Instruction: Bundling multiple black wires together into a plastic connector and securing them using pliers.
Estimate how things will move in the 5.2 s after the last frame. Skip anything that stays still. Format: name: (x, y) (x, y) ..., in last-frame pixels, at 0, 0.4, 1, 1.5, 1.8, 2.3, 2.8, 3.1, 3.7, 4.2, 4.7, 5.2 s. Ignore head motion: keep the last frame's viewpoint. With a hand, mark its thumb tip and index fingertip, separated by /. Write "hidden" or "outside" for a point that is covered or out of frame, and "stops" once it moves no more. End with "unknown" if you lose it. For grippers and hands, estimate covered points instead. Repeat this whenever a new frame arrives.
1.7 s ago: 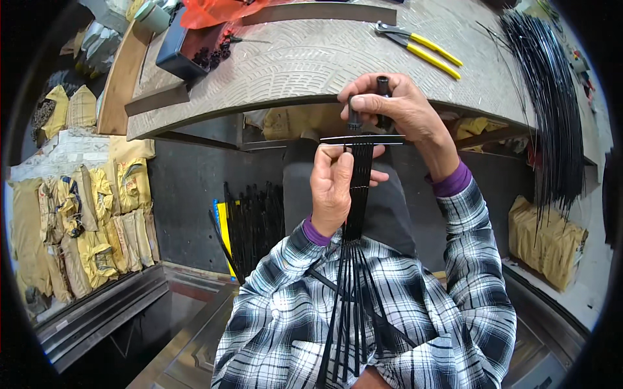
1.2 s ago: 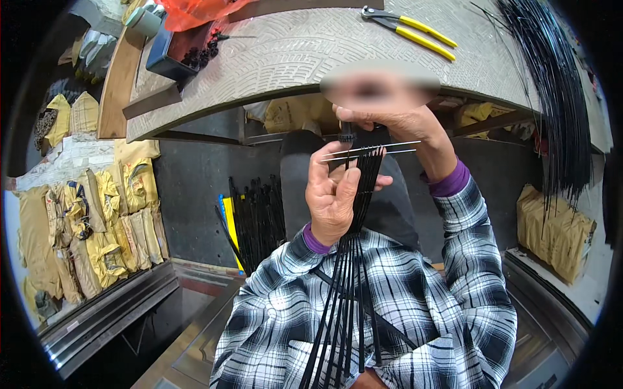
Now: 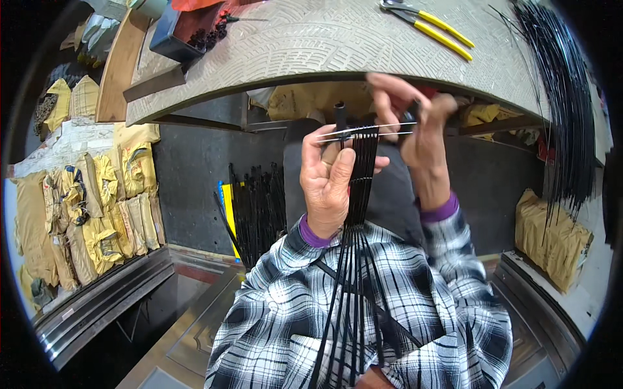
bundle of black wire ribs: (355, 229) (354, 227) (353, 226) (355, 227) (353, 227) (348, 226) (345, 226) (344, 226) (343, 230) (341, 230) (342, 228) (349, 230)
black plastic connector with notched collar: (341, 122) (333, 120) (317, 130) (320, 130) (315, 131) (337, 128) (357, 119) (352, 120) (351, 122) (343, 126) (319, 125) (286, 143)
black plastic tube sleeve: (414, 110) (409, 149) (385, 161) (378, 160) (374, 163) (402, 152) (352, 83) (348, 83) (350, 89) (340, 93) (312, 96) (269, 113)
left hand: (353, 151)/(342, 127) (345, 150)/(327, 128) (327, 153)/(311, 137) (322, 154)/(323, 133) (318, 155)/(317, 133) (334, 148)/(337, 128) (349, 139)/(351, 122) (345, 138)/(347, 114) (349, 139)/(349, 114) (344, 140)/(342, 116) (316, 142)/(319, 118) (282, 154)/(294, 127)
right hand: (434, 94)/(369, 80) (376, 136)/(371, 111) (340, 163)/(339, 153) (338, 165)/(339, 150) (336, 165)/(335, 156) (382, 139)/(369, 129) (348, 101)/(329, 66) (341, 96)/(330, 70) (358, 105)/(327, 61) (350, 112)/(318, 69) (332, 135)/(366, 90) (315, 154)/(305, 152)

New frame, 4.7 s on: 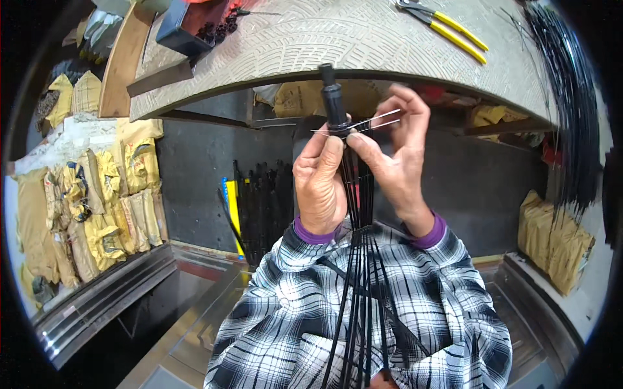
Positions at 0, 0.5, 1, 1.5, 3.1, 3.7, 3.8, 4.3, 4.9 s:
bundle of black wire ribs: (361, 231) (367, 233) (368, 233) (368, 233) (238, 190) (239, 187) (238, 185) (241, 205) (240, 201)
black plastic connector with notched collar: (339, 126) (306, 143) (303, 144) (315, 149) (266, 175) (263, 170) (263, 171) (273, 193) (265, 188)
black plastic tube sleeve: (332, 96) (288, 112) (286, 111) (299, 115) (236, 159) (235, 155) (234, 156) (242, 176) (235, 181)
left hand: (336, 143)/(339, 119) (301, 154)/(313, 128) (300, 158)/(315, 129) (309, 162)/(325, 128) (258, 183)/(258, 160) (257, 178)/(257, 162) (255, 181)/(256, 161) (262, 211)/(270, 172) (255, 206)/(267, 171)
right hand: (352, 137)/(388, 93) (335, 156)/(324, 153) (329, 161)/(322, 153) (335, 161)/(322, 157) (283, 194)/(289, 176) (286, 180)/(289, 169) (286, 178)/(288, 169) (285, 199)/(296, 183) (288, 194)/(293, 181)

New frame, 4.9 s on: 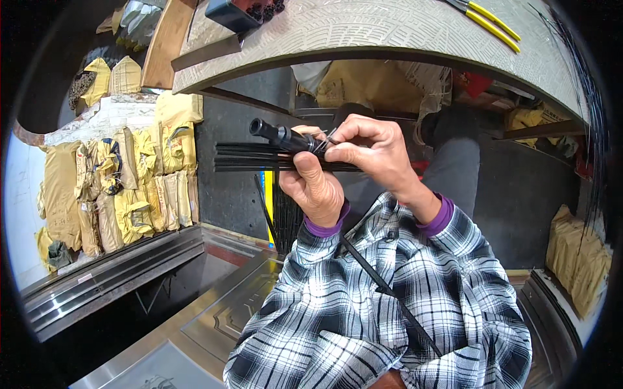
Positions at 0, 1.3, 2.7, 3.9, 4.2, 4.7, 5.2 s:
bundle of black wire ribs: (280, 159) (321, 137) (387, 161) (355, 209) (363, 210) (362, 190) (323, 179)
yellow-handled pliers: (484, 18) (484, 18) (458, 158) (452, 202) (453, 196) (441, 166) (431, 140)
black plastic connector with notched collar: (308, 146) (335, 134) (392, 163) hidden hidden hidden (356, 163)
black plastic tube sleeve: (277, 135) (315, 123) (402, 151) (381, 189) (387, 191) (379, 168) (338, 163)
left hand: (297, 159)/(310, 132) (358, 127)/(342, 107) (409, 164)/(396, 135) (411, 230)/(421, 173) (413, 225)/(423, 174) (421, 202)/(409, 150) (393, 177)/(360, 108)
right hand: (330, 158)/(336, 145) (389, 135)/(375, 113) (475, 140)/(464, 129) (477, 231)/(465, 185) (479, 232)/(464, 189) (483, 182)/(465, 157) (428, 160)/(428, 150)

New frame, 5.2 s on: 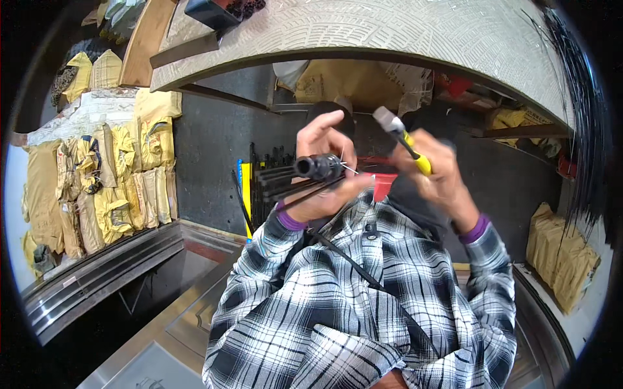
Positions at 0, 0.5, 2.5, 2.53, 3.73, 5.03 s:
bundle of black wire ribs: (297, 183) (278, 184) (279, 148) (280, 142) (262, 145) (288, 121)
yellow-handled pliers: (407, 144) (386, 139) (380, 175) (375, 174) (359, 142) outside
black plastic connector with notched collar: (330, 166) (312, 165) (317, 149) (321, 147) (296, 132) (313, 111)
black plastic tube sleeve: (311, 166) (287, 165) (308, 122) (313, 116) (280, 111) (305, 103)
left hand: (367, 180)/(335, 111) (341, 166)/(306, 101) (286, 155)/(352, 131) (284, 152)/(355, 131) (268, 144)/(327, 127) (292, 114)/(335, 104)
right hand: (404, 163)/(404, 152) (390, 133)/(370, 109) (425, 202)/(417, 205) (422, 198)/(419, 212) (402, 167)/(381, 130) outside

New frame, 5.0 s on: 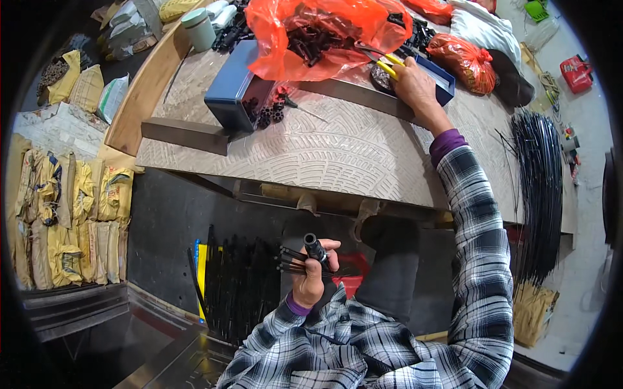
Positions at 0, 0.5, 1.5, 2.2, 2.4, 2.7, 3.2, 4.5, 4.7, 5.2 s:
bundle of black wire ribs: (297, 262) (296, 277) (346, 343) (312, 317) (314, 318) (314, 321) (305, 318) (376, 268) (427, 256) (373, 288)
yellow-handled pliers: (386, 62) (422, 103) (452, 293) (388, 290) (391, 290) (398, 288) (393, 302) (427, 169) stops
black plastic connector with notched collar: (320, 256) (321, 268) hidden (344, 306) (347, 307) (345, 307) (341, 310) hidden hidden hidden
black plastic tube sleeve: (313, 246) (314, 257) (377, 317) (339, 292) (344, 293) (338, 294) (332, 296) hidden hidden hidden
left hand: (309, 263)/(335, 244) (317, 278)/(337, 249) (377, 341)/(381, 301) (345, 325)/(355, 287) (349, 324)/(360, 284) (348, 325)/(359, 284) (334, 330)/(357, 283) (275, 239)/(305, 229) (387, 287)/(363, 239) (379, 285)/(369, 275)
right hand: (394, 79)/(397, 74) (403, 132)/(407, 130) (372, 316)/(390, 312) (411, 285)/(407, 280) (420, 281)/(406, 265) (430, 277)/(418, 258) (414, 313)/(399, 306) (423, 275)/(412, 247) (393, 260)/(388, 260) (368, 284)/(369, 267)

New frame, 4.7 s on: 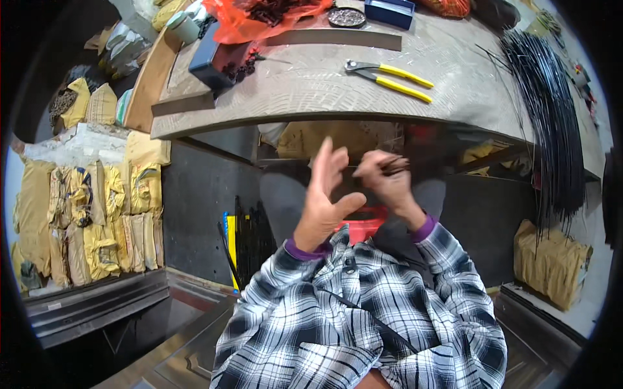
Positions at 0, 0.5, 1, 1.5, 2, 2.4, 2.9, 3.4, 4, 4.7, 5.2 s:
bundle of black wire ribs: (409, 163) (337, 187) (306, 187) (305, 175) (359, 145) (395, 145) (379, 148) (373, 164) (365, 177) (329, 207) (327, 216)
small round black plastic cap: hidden hidden hidden (255, 55) (363, 117) (405, 125) (396, 120) (386, 129) (376, 139) (326, 194) (322, 206)
left hand: (358, 191)/(335, 152) (332, 175)/(319, 165) (313, 189)/(313, 180) (314, 176)/(314, 165) (379, 147)/(369, 133) (412, 151)/(403, 138) (403, 145)/(394, 136) (382, 153)/(374, 129) (369, 159)/(360, 125) (321, 209)/(331, 186) (316, 221)/(321, 195)
right hand: (370, 169)/(366, 171) (338, 189)/(337, 172) (307, 120)/(307, 121) (267, 58)/(256, 51) (375, 114)/(359, 113) (418, 121)/(402, 113) (398, 137)/(411, 125) (394, 141)/(395, 121) (388, 153)/(388, 131) (331, 221)/(339, 200) (336, 227)/(340, 201)

